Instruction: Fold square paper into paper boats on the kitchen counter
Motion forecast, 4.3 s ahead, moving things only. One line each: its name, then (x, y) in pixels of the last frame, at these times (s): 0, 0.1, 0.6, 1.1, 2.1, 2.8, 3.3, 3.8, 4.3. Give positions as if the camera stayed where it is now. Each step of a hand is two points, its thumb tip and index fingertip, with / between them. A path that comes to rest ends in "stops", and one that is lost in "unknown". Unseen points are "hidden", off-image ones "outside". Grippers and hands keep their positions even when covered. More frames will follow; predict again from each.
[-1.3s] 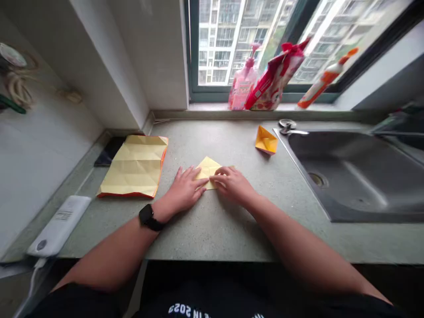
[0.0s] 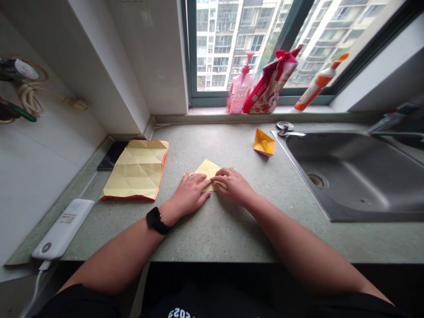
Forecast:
pale yellow paper folded into a triangular hat shape: (208, 172) (208, 172) (206, 175) (206, 176) (212, 177) (214, 175) (201, 170) (207, 184) (208, 186)
left hand: (209, 193)/(212, 181) (209, 193)/(212, 182) (195, 186)/(195, 189) (181, 177)/(181, 178) (200, 193)/(201, 184) (195, 183)/(204, 176) (195, 171)/(195, 174) (193, 179)/(198, 167) (197, 189)/(207, 190)
right hand: (215, 184)/(209, 183) (215, 184)/(209, 182) (216, 184)/(210, 184) (216, 184)/(212, 186) (232, 172)/(230, 164) (228, 172)/(223, 163) (234, 159)/(219, 167) (222, 180)/(220, 173) (215, 187)/(209, 185)

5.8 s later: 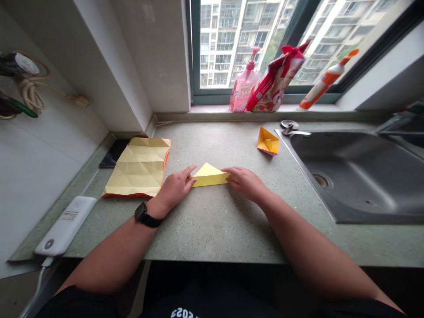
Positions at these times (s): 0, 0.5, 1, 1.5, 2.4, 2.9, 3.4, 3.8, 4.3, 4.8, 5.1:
left hand: (194, 180)/(197, 166) (192, 179)/(198, 167) (189, 176)/(197, 167) (210, 195)/(215, 187) (210, 195)/(215, 186) (209, 196)/(214, 183) (205, 194)/(211, 187) (179, 189)/(182, 194) (209, 196)/(212, 186) (206, 196)/(205, 189) (194, 194)/(191, 193)
right hand: (228, 180)/(219, 173) (229, 174)/(221, 170) (230, 173)/(222, 169) (231, 174)/(221, 171) (228, 189)/(225, 189) (240, 176)/(237, 182) (219, 190)/(212, 189) (220, 191)/(212, 188) (218, 191)/(211, 188) (217, 190)/(214, 190) (224, 185)/(223, 189)

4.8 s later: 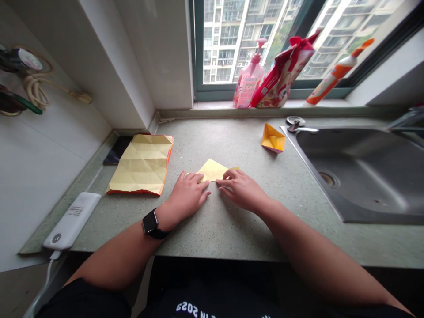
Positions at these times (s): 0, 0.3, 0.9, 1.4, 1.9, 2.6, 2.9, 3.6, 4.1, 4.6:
left hand: (209, 193)/(208, 186) (197, 192)/(194, 190) (188, 183)/(183, 189) (213, 208)/(222, 197) (210, 197)/(215, 183) (213, 194)/(215, 189) (212, 192)/(216, 188) (212, 192)/(215, 188) (211, 192)/(215, 188) (210, 197)/(216, 199)
right hand: (220, 188)/(217, 188) (227, 182)/(226, 187) (242, 175)/(246, 184) (235, 177)/(229, 163) (222, 197)/(209, 186) (222, 188)/(218, 190) (222, 189)/(218, 190) (222, 190)/(217, 193) (221, 191)/(221, 197) (222, 189)/(225, 195)

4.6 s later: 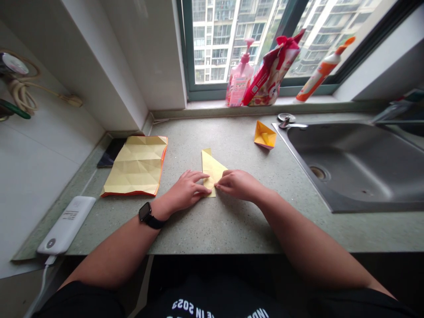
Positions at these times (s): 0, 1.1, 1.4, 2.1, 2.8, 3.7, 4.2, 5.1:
pale yellow paper folded into a triangular hat shape: (211, 170) (211, 170) (211, 170) (210, 170) (204, 172) (204, 174) (201, 168) (202, 173)
left hand: (206, 195)/(211, 196) (202, 202)/(206, 201) (202, 202)/(206, 201) (203, 202)/(210, 193) (185, 173)/(190, 166) (202, 188)/(201, 190) (207, 187)/(206, 188) (200, 190)/(205, 191)
right hand: (217, 187)/(220, 193) (213, 198)/(208, 200) (212, 193)/(215, 199) (219, 181)/(213, 181) (227, 174)/(217, 173) (215, 185)/(206, 179) (217, 184)/(211, 189) (219, 188)/(212, 193)

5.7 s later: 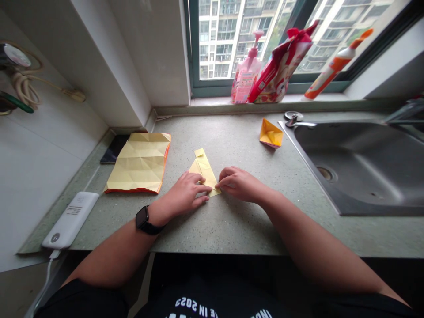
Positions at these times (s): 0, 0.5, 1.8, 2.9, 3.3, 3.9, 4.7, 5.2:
pale yellow paper folded into a triangular hat shape: (205, 170) (205, 169) (205, 170) (204, 168) (205, 168) (205, 169) (205, 167) (199, 163)
left hand: (208, 199)/(212, 194) (213, 206)/(218, 196) (207, 191)/(210, 191) (206, 188)/(210, 189) (207, 192)/(212, 191) (209, 197)/(211, 191) (209, 193)/(211, 183) (191, 165)/(191, 165)
right hand: (223, 187)/(215, 191) (223, 186)/(217, 192) (230, 185)/(215, 191) (230, 186)/(215, 191) (220, 179)/(211, 175) (218, 174)/(216, 169) (225, 170)/(221, 162) (231, 165)/(226, 158)

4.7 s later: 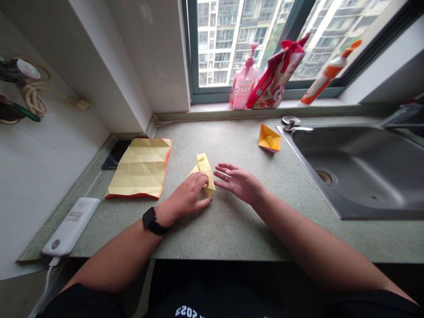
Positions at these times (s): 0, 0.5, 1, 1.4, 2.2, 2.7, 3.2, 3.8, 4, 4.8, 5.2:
pale yellow paper folded into a triangular hat shape: (205, 171) (198, 168) (200, 187) (202, 183) (199, 176) stops
left hand: (209, 198)/(211, 188) (191, 170)/(192, 170) (191, 166)/(185, 155) (216, 216)/(219, 200) (212, 192)/(212, 192) (210, 190)/(215, 193) (214, 196)/(220, 196) (214, 196)/(220, 196) (213, 196)/(219, 196) (210, 196)/(212, 198) (209, 198)/(213, 197)
right hand: (224, 174)/(221, 167) (230, 170)/(226, 163) (228, 170)/(224, 164) (221, 177)/(216, 177) (220, 192)/(221, 195) (223, 185)/(224, 188) (222, 186)/(223, 188) (222, 188)/(227, 187) (227, 187)/(233, 187) (224, 188)/(230, 190) (220, 184)/(228, 187)

